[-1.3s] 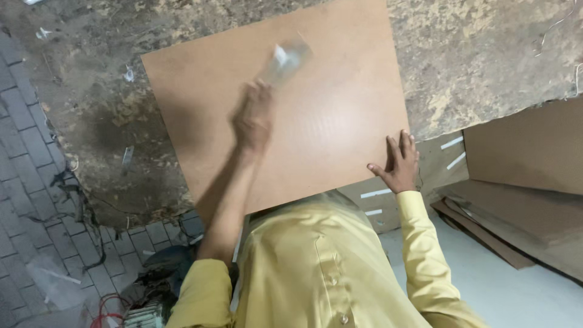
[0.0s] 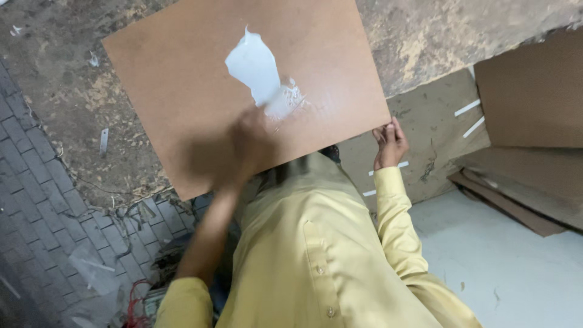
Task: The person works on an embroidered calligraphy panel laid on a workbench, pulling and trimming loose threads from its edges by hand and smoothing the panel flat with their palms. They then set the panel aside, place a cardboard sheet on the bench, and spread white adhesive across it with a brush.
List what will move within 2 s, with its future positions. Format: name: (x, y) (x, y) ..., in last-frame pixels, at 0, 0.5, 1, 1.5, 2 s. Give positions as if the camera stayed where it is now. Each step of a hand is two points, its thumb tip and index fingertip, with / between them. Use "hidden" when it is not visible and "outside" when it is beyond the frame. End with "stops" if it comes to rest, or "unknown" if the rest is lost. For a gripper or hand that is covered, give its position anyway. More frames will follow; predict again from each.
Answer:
flat adhesive brush: (281, 103) (259, 63) (327, 91) (338, 89) (316, 83)
left hand: (254, 121)/(259, 102) (259, 94)/(262, 75) (324, 122)/(328, 104) (343, 120)/(331, 98) (296, 106)/(309, 90)
right hand: (389, 125)/(392, 115) (393, 129)/(387, 119) (406, 130)/(388, 122) (414, 129)/(383, 119) (412, 129)/(378, 118)

